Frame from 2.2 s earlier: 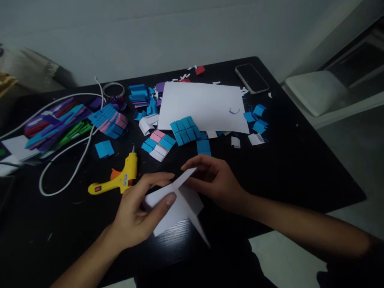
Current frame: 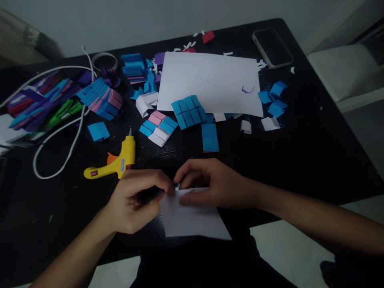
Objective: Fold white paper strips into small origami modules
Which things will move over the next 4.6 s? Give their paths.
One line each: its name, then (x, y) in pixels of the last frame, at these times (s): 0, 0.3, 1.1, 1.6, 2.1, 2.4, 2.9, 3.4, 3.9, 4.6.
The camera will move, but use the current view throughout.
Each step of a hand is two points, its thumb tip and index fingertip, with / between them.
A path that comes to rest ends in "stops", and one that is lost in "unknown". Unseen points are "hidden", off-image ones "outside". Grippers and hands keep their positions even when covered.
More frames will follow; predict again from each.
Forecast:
folded white paper: (192, 216) (192, 215) (193, 215) (201, 227) (200, 238) (200, 245) (197, 244) (192, 242) (199, 227) (178, 180)
left hand: (166, 194)/(172, 198) (167, 194)/(173, 198) (166, 195)/(173, 199) (166, 190)/(172, 196) (180, 212)/(176, 215) (183, 226)/(178, 229) (176, 228)/(176, 233) (179, 225)/(174, 232) (181, 198)/(175, 213) (185, 200)/(173, 151)
right hand: (182, 208)/(174, 185) (180, 215)/(176, 186) (177, 210)/(176, 186) (179, 219)/(179, 192) (188, 233)/(182, 196) (188, 241)/(184, 202) (182, 235)/(185, 206) (182, 219)/(183, 210) (180, 214)/(179, 193) (180, 161)/(180, 158)

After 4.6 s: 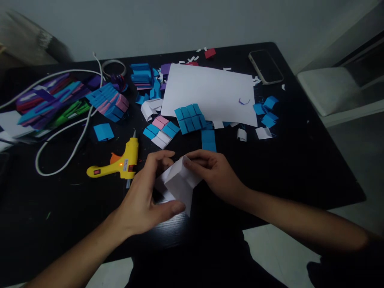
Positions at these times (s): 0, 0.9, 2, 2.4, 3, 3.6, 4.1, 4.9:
folded white paper: (179, 181) (176, 181) (172, 184) (169, 185) (170, 186) (173, 189) (175, 190) (174, 194)
left hand: (185, 199)/(175, 154) (171, 196)/(181, 168) (173, 177)/(175, 169) (171, 176)/(171, 172) (171, 174)/(166, 170) (166, 168)/(166, 168) (166, 168)/(168, 167) (169, 169)/(170, 170)
right hand: (181, 163)/(181, 161) (184, 168)/(182, 164) (185, 177)/(178, 168) (183, 172)/(177, 172) (178, 187)/(175, 175) (180, 182)/(179, 166) (181, 178)/(177, 172) (182, 180)/(177, 175)

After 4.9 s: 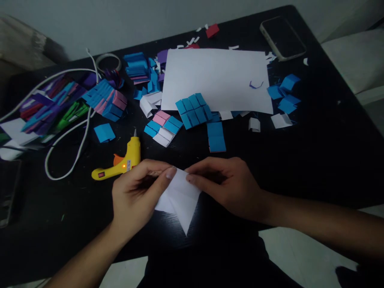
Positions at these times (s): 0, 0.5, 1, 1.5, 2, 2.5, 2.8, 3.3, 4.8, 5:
left hand: (173, 169)/(174, 171) (176, 175)/(178, 176) (181, 182)/(181, 182) (179, 180)/(179, 186) (181, 182)/(181, 187) (180, 182)/(182, 184) (180, 182)/(183, 181) (179, 184)/(183, 182) (180, 178)/(182, 177) (180, 178)/(181, 179)

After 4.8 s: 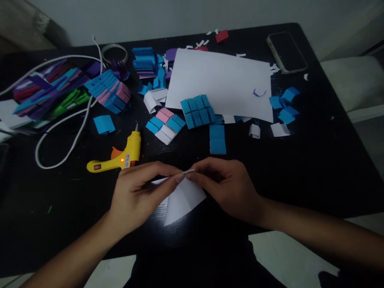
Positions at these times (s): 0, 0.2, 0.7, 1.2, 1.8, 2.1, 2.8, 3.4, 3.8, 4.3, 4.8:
folded white paper: (180, 196) (179, 197) (180, 196) (180, 195) (175, 189) (178, 188) (188, 186) (186, 191) (189, 193) (187, 193) (190, 194)
left hand: (180, 176)/(182, 176) (180, 176)/(182, 177) (179, 174)/(181, 175) (179, 174)/(182, 176) (174, 163)/(175, 169) (178, 166)/(178, 171) (176, 169)/(174, 171) (174, 169)/(176, 165) (176, 171)/(179, 164) (177, 173)/(177, 177) (182, 176)/(183, 177)
right hand: (187, 177)/(184, 176) (187, 179)/(184, 178) (193, 167)/(183, 172) (194, 166)/(186, 174) (193, 176)/(185, 169) (185, 182)/(185, 170) (200, 158)/(189, 161) (189, 170)/(188, 166) (191, 169)/(186, 167) (191, 171)/(184, 168) (186, 176)/(181, 171)

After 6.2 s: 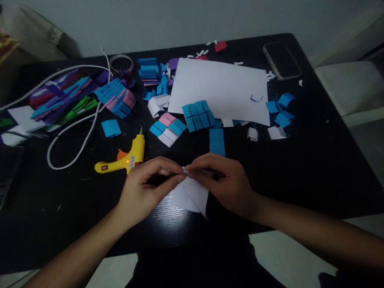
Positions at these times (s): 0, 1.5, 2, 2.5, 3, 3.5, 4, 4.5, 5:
folded white paper: (190, 192) (189, 194) (189, 196) (187, 200) (186, 199) (184, 197) (183, 195) (182, 183) (181, 184)
left hand: (183, 176)/(183, 172) (185, 179)/(186, 179) (186, 179)/(183, 181) (186, 182)/(180, 188) (184, 180)/(184, 186) (183, 179)/(184, 184) (179, 176)/(179, 183) (175, 170)/(181, 160) (175, 167)/(177, 165)
right hand: (191, 174)/(185, 171) (190, 172)/(189, 172) (189, 173)/(190, 173) (187, 176)/(187, 165) (187, 174)/(186, 172) (192, 171)/(186, 174) (190, 170)/(188, 173) (196, 157)/(191, 157) (195, 171)/(188, 159)

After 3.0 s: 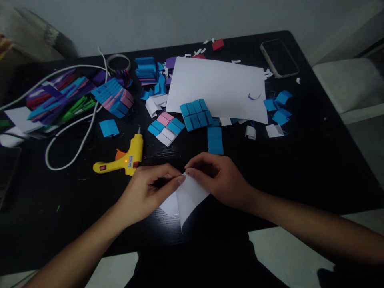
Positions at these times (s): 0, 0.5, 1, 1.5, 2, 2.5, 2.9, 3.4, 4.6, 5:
folded white paper: (184, 198) (182, 196) (181, 194) (180, 182) (179, 183) (179, 164) (180, 152) (181, 151) (183, 160) (180, 158)
left hand: (182, 179)/(183, 185) (181, 178)/(182, 183) (177, 175)/(177, 181) (173, 169)/(179, 159) (173, 166)/(175, 164) (162, 161)/(167, 148) (166, 164)/(165, 155) (165, 160)/(166, 159) (179, 176)/(162, 135) (171, 166)/(151, 132)
right hand: (185, 173)/(184, 171) (189, 169)/(184, 173) (188, 169)/(186, 172) (194, 156)/(189, 156) (193, 170)/(186, 158) (193, 155)/(198, 154) (195, 157)/(199, 141) (197, 148)/(193, 149) (199, 155)/(208, 157) (196, 160)/(192, 154)

